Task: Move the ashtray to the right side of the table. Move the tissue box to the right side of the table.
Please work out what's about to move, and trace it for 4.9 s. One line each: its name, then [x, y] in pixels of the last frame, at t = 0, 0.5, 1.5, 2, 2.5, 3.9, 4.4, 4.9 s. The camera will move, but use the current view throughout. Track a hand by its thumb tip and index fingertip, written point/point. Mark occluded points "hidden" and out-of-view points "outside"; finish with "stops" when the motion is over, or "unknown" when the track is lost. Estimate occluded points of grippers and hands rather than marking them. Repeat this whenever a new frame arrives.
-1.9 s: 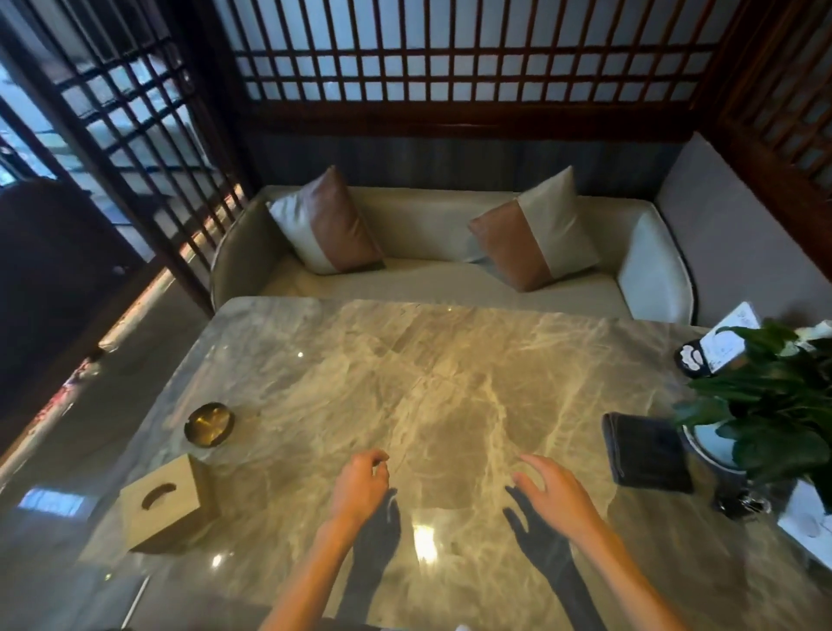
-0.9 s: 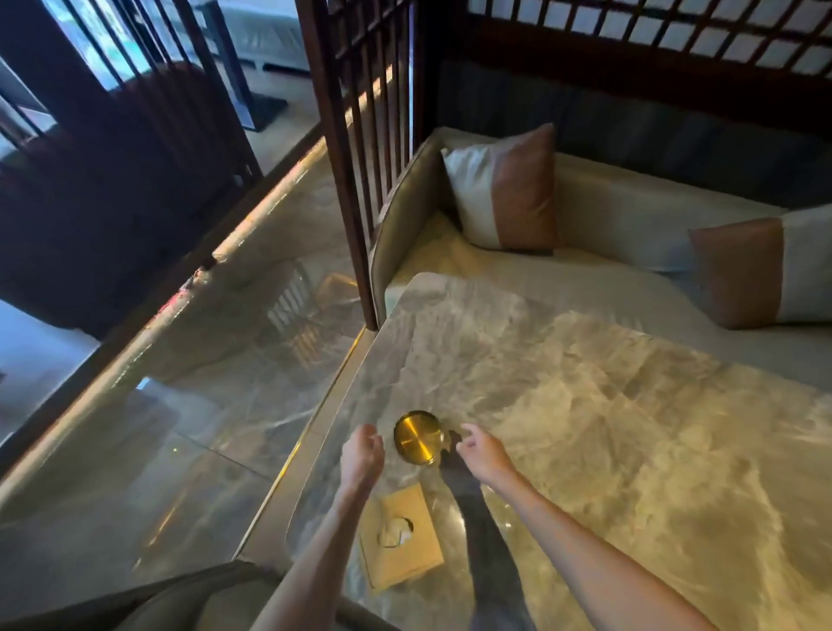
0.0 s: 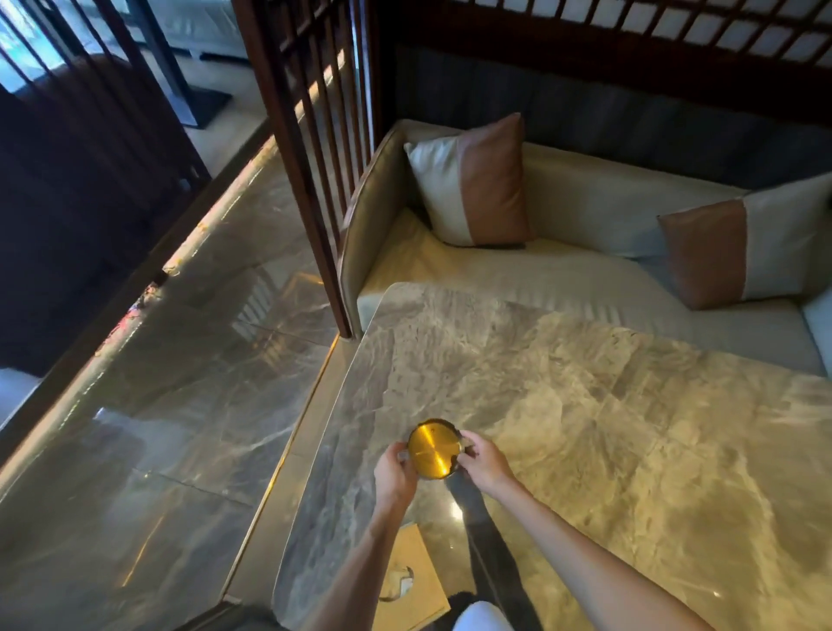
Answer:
round gold metal ashtray: [434, 449] [616, 504] outside outside outside stops
left hand: [411, 460]/[409, 447] [610, 524]/[612, 510] outside outside outside outside outside outside
right hand: [461, 458]/[458, 435] [661, 529]/[648, 501] outside outside outside outside outside [730, 619]/[703, 591]

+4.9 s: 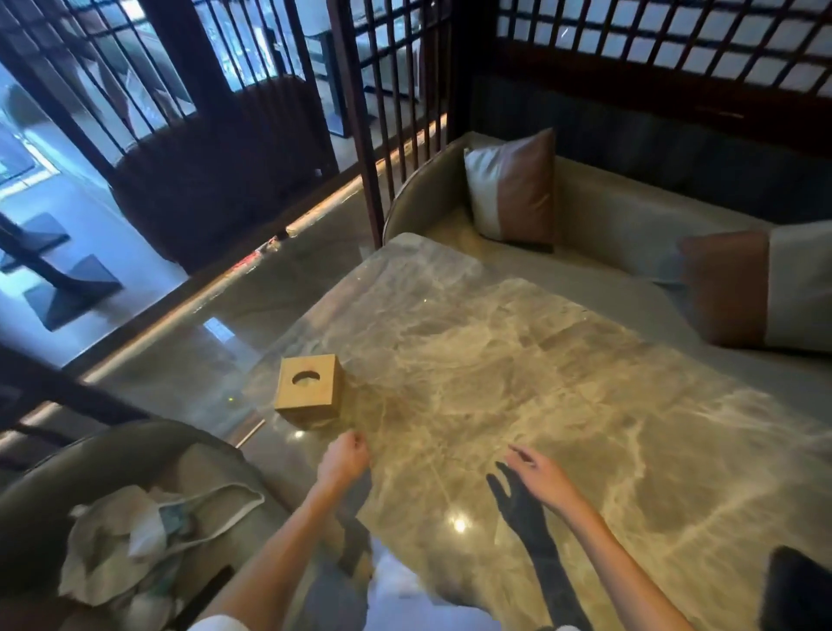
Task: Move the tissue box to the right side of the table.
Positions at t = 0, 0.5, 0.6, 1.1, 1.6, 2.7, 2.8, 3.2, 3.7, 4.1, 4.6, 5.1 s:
square tan tissue box: [309, 388] [309, 388] [312, 385] [315, 386] [410, 385] [641, 540] [670, 538] [793, 529] outside outside outside outside
left hand: [367, 444]/[369, 449] [275, 357]/[284, 353] [268, 355]/[273, 351] [292, 375]/[291, 367] [387, 374]/[388, 350] [649, 499]/[629, 454] [672, 522]/[646, 478] [819, 522]/[797, 494] outside outside stops
right hand: [504, 458]/[505, 451] [357, 367]/[372, 365] [331, 362]/[353, 354] [306, 373]/[329, 366] [413, 386]/[432, 375] [700, 558]/[691, 545] [729, 561]/[722, 551] outside outside outside outside outside

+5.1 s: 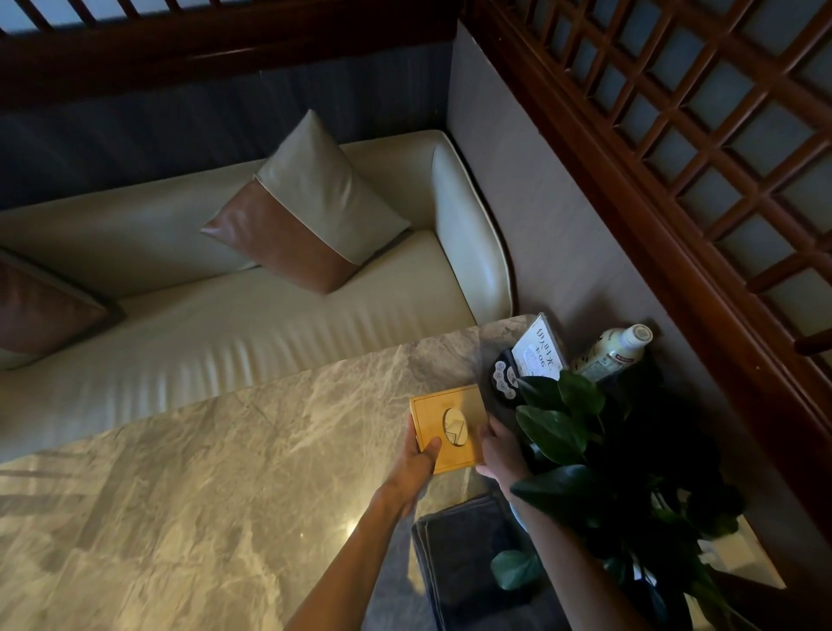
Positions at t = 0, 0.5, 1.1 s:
right hand: [482, 429]/[471, 416] [481, 427]/[470, 419] [472, 416]/[486, 400]

